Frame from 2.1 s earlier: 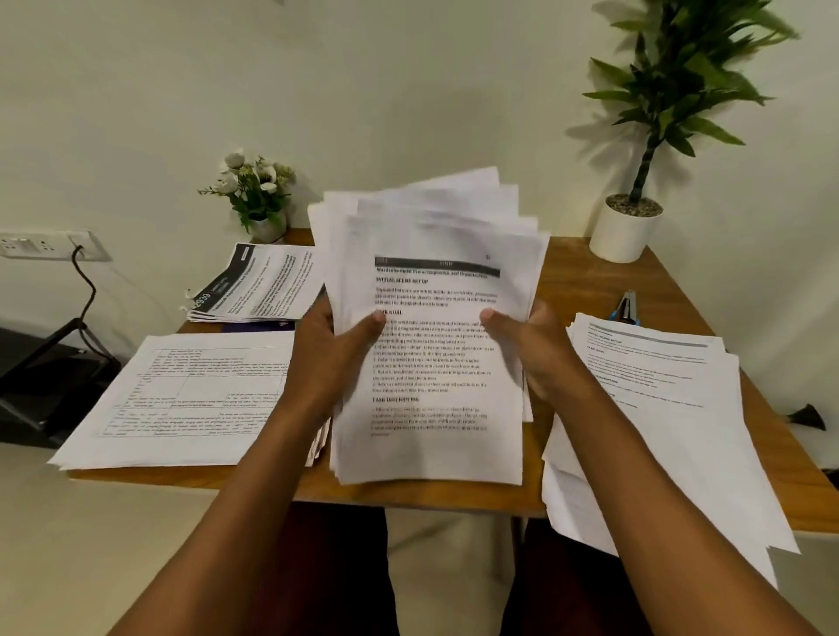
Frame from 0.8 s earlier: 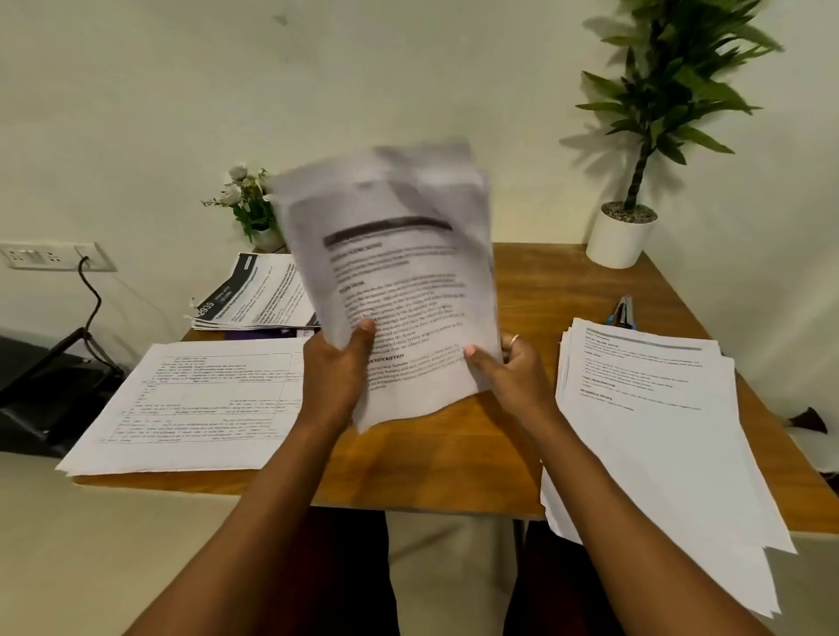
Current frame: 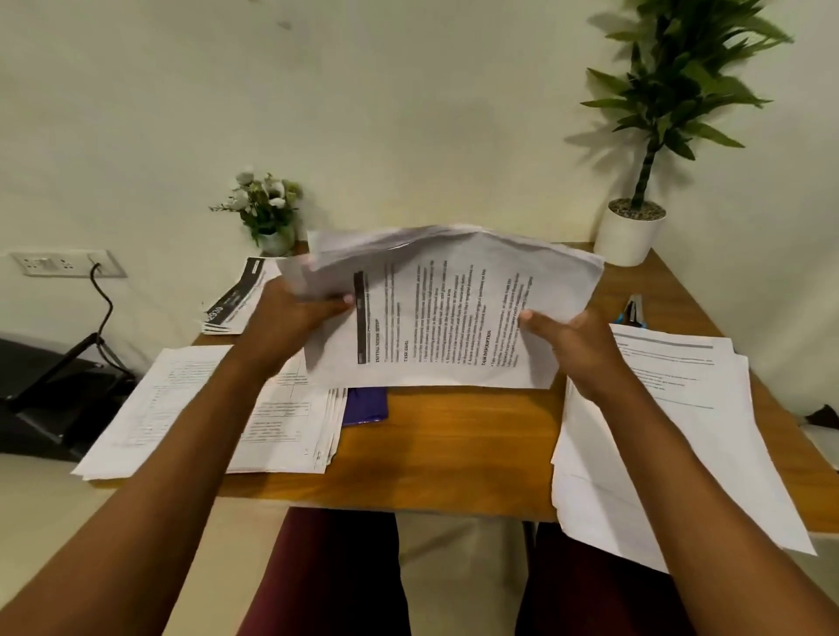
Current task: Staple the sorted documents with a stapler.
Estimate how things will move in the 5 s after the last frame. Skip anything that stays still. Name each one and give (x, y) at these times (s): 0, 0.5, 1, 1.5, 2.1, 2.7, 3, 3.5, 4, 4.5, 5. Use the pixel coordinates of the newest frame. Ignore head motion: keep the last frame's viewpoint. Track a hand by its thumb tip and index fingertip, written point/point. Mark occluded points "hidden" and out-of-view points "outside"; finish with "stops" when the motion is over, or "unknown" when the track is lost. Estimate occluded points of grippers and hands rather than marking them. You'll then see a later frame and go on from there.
paper stack with dense text and dark header: (439, 309) (450, 323) (454, 315) (460, 356) (506, 300) (487, 278) stops
paper stack with short text and grey headers: (675, 439) (675, 439) (675, 439) (675, 439) (675, 439) (675, 439) (675, 439) (643, 450) (634, 465) (562, 449) (494, 389)
printed sheet with grey header: (675, 433) (675, 433) (675, 433) (675, 433) (675, 433) (675, 433) (675, 433) (645, 443) (639, 451) (565, 436) (495, 380)
left hand: (349, 299)/(343, 277) (381, 335)/(371, 317) (376, 313)/(371, 312) (400, 292)/(396, 282) (424, 307)/(391, 303) (435, 295)/(417, 274) (434, 287)/(413, 271) (567, 387)/(540, 363) (585, 407)/(572, 419) (522, 399)/(517, 383) (447, 356)/(439, 341)
right hand: (521, 310)/(530, 301) (505, 336)/(523, 321) (529, 314)/(554, 291) (485, 334)/(489, 322) (514, 316)/(524, 301) (494, 311)/(502, 297) (511, 317)/(515, 312) (678, 401)/(738, 400) (683, 432)/(703, 419) (602, 433)/(603, 406) (534, 375)/(534, 349)

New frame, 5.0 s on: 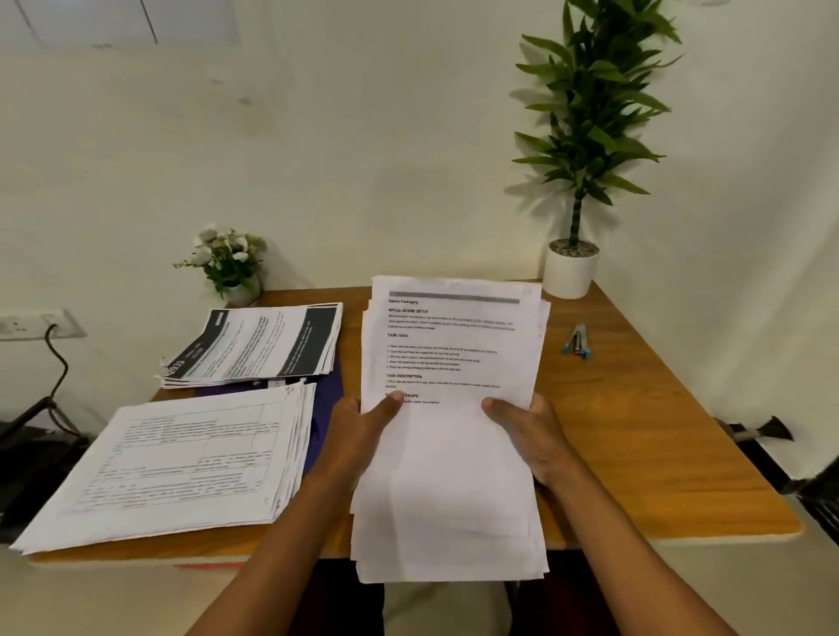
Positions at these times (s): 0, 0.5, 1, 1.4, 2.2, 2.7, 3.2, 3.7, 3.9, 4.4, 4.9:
paper stack with short text and grey headers: (450, 422) (431, 352) (441, 361) (453, 446) (451, 449) (454, 459) (450, 461) (437, 472) (434, 471) (382, 468) (383, 480)
printed sheet with grey header: (450, 413) (430, 352) (441, 361) (452, 445) (450, 445) (453, 454) (452, 448) (464, 452) (499, 468) (518, 455) (536, 442)
printed sheet with grey header: hidden hidden hidden hidden hidden hidden hidden hidden (394, 455) (380, 461) (378, 473)
left hand: (400, 393)/(393, 379) (393, 355)/(378, 336) (395, 381)/(392, 365) (399, 415)/(396, 407) (387, 407)/(352, 369) (395, 410)/(363, 372) (388, 401)/(349, 365) (382, 412)/(359, 370) (385, 410)/(355, 368) (335, 384)/(328, 361) (324, 405)/(322, 392)
right hand: (484, 405)/(483, 381) (462, 353)/(471, 338) (482, 388)/(483, 374) (480, 400)/(493, 378) (470, 400)/(481, 378) (474, 400)/(488, 387) (493, 375)/(492, 396) (492, 389)/(508, 371) (516, 421)/(529, 388) (549, 421)/(559, 361) (456, 453)/(460, 404)

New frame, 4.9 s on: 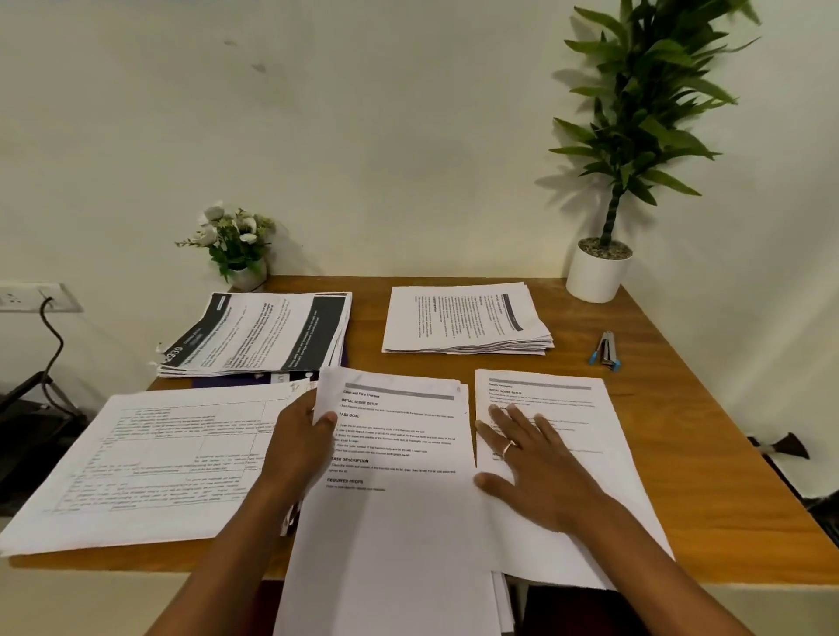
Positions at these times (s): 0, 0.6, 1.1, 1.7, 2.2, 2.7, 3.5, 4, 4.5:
paper stack with short text and grey headers: (393, 492) (412, 491) (416, 498) (387, 493) (393, 489) (393, 490) (394, 490) (395, 497) (371, 501)
printed sheet with grey header: (566, 466) (597, 470) (597, 470) hidden hidden hidden hidden hidden hidden
printed sheet with grey header: (393, 492) (413, 491) (435, 487) (547, 476) (566, 476) (567, 471) (580, 472) (580, 472) hidden
printed sheet with grey header: hidden hidden hidden (387, 494) (392, 488) (392, 489) (392, 490) (399, 493) (514, 471)
left hand: (334, 408)/(333, 393) (349, 401)/(343, 385) (362, 411)/(362, 404) (337, 416)/(334, 410) (337, 433)/(335, 416) (337, 435)/(333, 419) (343, 431)/(330, 417) (348, 434)/(332, 417) (336, 420)/(334, 413)
right hand: (477, 471)/(480, 416) (460, 422)/(485, 419) (488, 402)/(494, 407) (566, 388)/(573, 379) (458, 442)/(478, 393) (459, 443)/(470, 388) (440, 407)/(464, 387) (431, 411)/(463, 371) (532, 392)/(538, 377)

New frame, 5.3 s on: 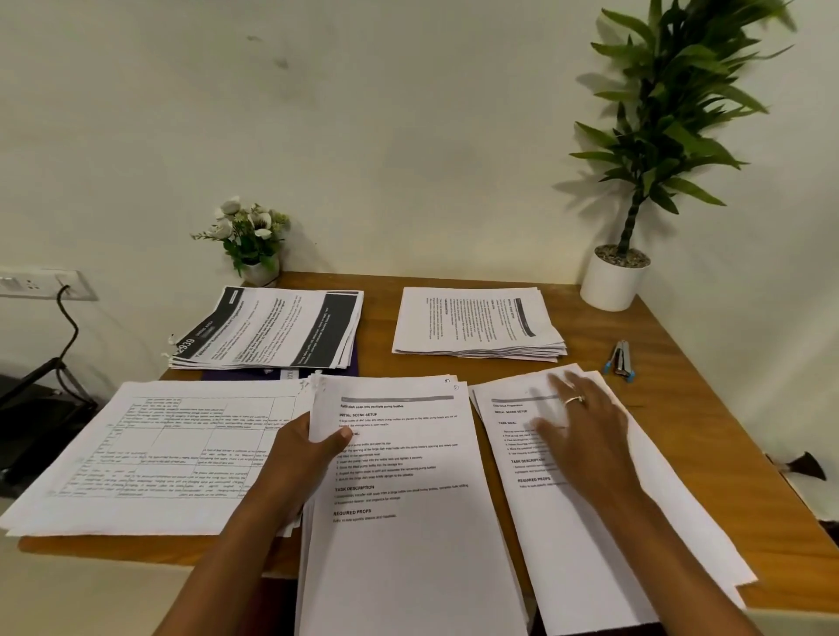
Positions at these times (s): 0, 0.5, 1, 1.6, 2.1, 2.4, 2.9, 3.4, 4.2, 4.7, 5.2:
paper stack with short text and grey headers: (400, 496) (402, 500) (403, 500) (396, 501) (404, 501) (407, 505) (409, 500) (403, 507) (302, 449) (219, 444) (271, 446)
printed sheet with grey header: (400, 496) (401, 500) (409, 498) (536, 468) (581, 487) (589, 489) stops
printed sheet with grey header: hidden hidden hidden (396, 501) (404, 501) (407, 505) (409, 500) (406, 507) (423, 476) (431, 521) (437, 533)
printed sheet with grey header: hidden hidden hidden hidden hidden hidden hidden hidden (302, 449) (219, 444) (271, 446)
left hand: (350, 424)/(346, 414) (356, 430)/(348, 418) (349, 423)/(340, 412) (341, 418)/(341, 411) (354, 425)/(346, 413) (354, 426)/(345, 413) (355, 429)/(344, 415) (318, 400)/(339, 424) (269, 364)/(268, 352) (156, 358)/(151, 344) (210, 338)/(204, 331)
right hand: (531, 419)/(554, 375) (452, 426)/(467, 404) (446, 435)/(470, 389) (569, 413)/(564, 395) (543, 422)/(566, 382) (504, 435)/(513, 411) (443, 432)/(457, 421) (443, 435)/(449, 444) (487, 415)/(492, 398) (439, 449)/(452, 400) (440, 436)/(428, 414)

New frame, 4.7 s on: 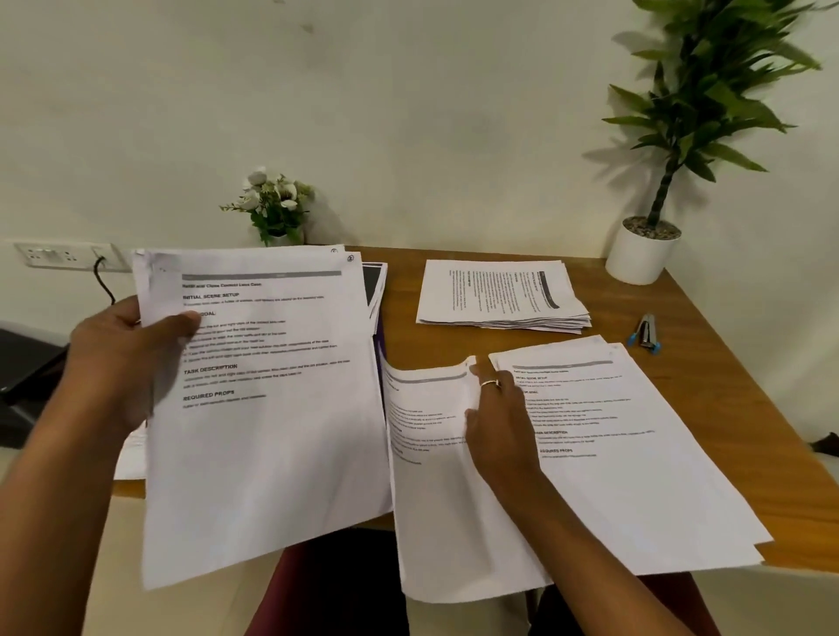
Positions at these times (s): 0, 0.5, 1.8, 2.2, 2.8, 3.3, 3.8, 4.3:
paper stack with short text and grey headers: (260, 400) (307, 403) (273, 433) (267, 424) (280, 462) (332, 477) (341, 475) (346, 476)
printed sheet with grey header: (260, 400) (306, 405) (431, 486) (439, 482) (407, 463) (339, 471) (349, 467) (380, 467)
left hand: (201, 317)/(195, 304) (248, 300)/(243, 293) (218, 334)/(228, 331) (196, 334)/(208, 333) (247, 367)/(255, 365) (255, 361)/(277, 383) (299, 395)/(299, 394) (303, 372)/(278, 341)
right hand: (464, 413)/(477, 366) (466, 400)/(453, 379) (466, 396)/(480, 386) (466, 396)/(480, 380) (475, 384)/(476, 369) (411, 379)/(412, 376) (411, 387)/(414, 381) (432, 384)/(433, 381)

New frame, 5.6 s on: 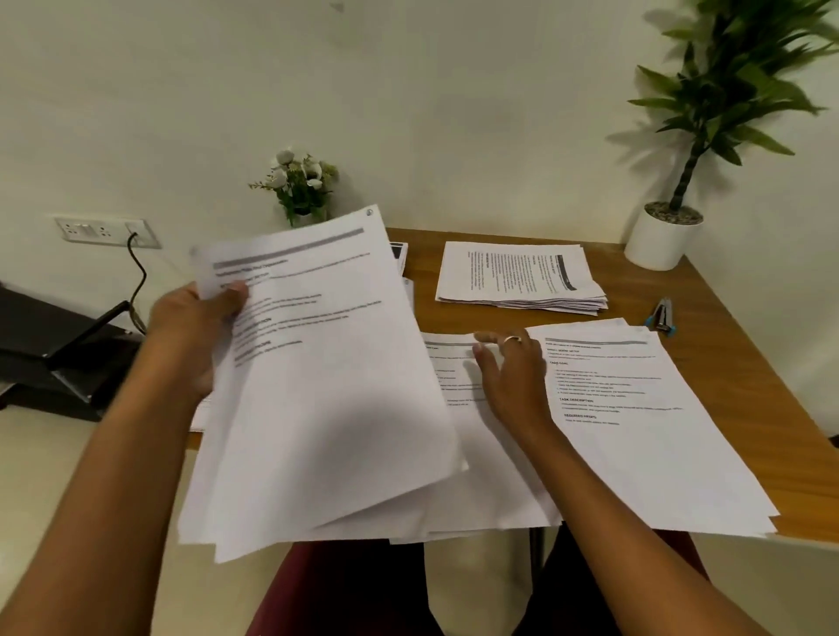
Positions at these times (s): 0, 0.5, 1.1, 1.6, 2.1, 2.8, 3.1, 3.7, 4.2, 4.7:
paper stack with short text and grey headers: (321, 380) (381, 423) (397, 445) (378, 494) (317, 382) (390, 411) (407, 432) (352, 437) (314, 392) (300, 378)
printed sheet with grey header: (478, 439) (504, 431) (504, 431) (504, 431) hidden hidden hidden hidden hidden hidden
printed sheet with grey header: (325, 374) (389, 417) (408, 437) (407, 395) (467, 395) (512, 437) (512, 437) hidden hidden hidden
printed sheet with grey header: hidden hidden hidden hidden (317, 382) (390, 411) (407, 432) (450, 413) (455, 410) (453, 423)
left hand: (246, 284)/(251, 281) (319, 335)/(326, 337) (345, 349)/(354, 352) (330, 366)/(319, 331) (268, 289)/(273, 259) (322, 325)/(329, 305) (346, 356)/(345, 339) (341, 351)/(342, 333) (279, 317)/(282, 292) (252, 295)/(249, 273)
right hand: (477, 343)/(478, 334) (429, 364)/(443, 344) (446, 360)/(463, 361) (475, 355)/(488, 348) (508, 347)/(505, 337) (494, 314)/(467, 327) (455, 364)/(464, 356) (501, 347)/(500, 341) (504, 349)/(507, 345) (481, 370)/(493, 356)

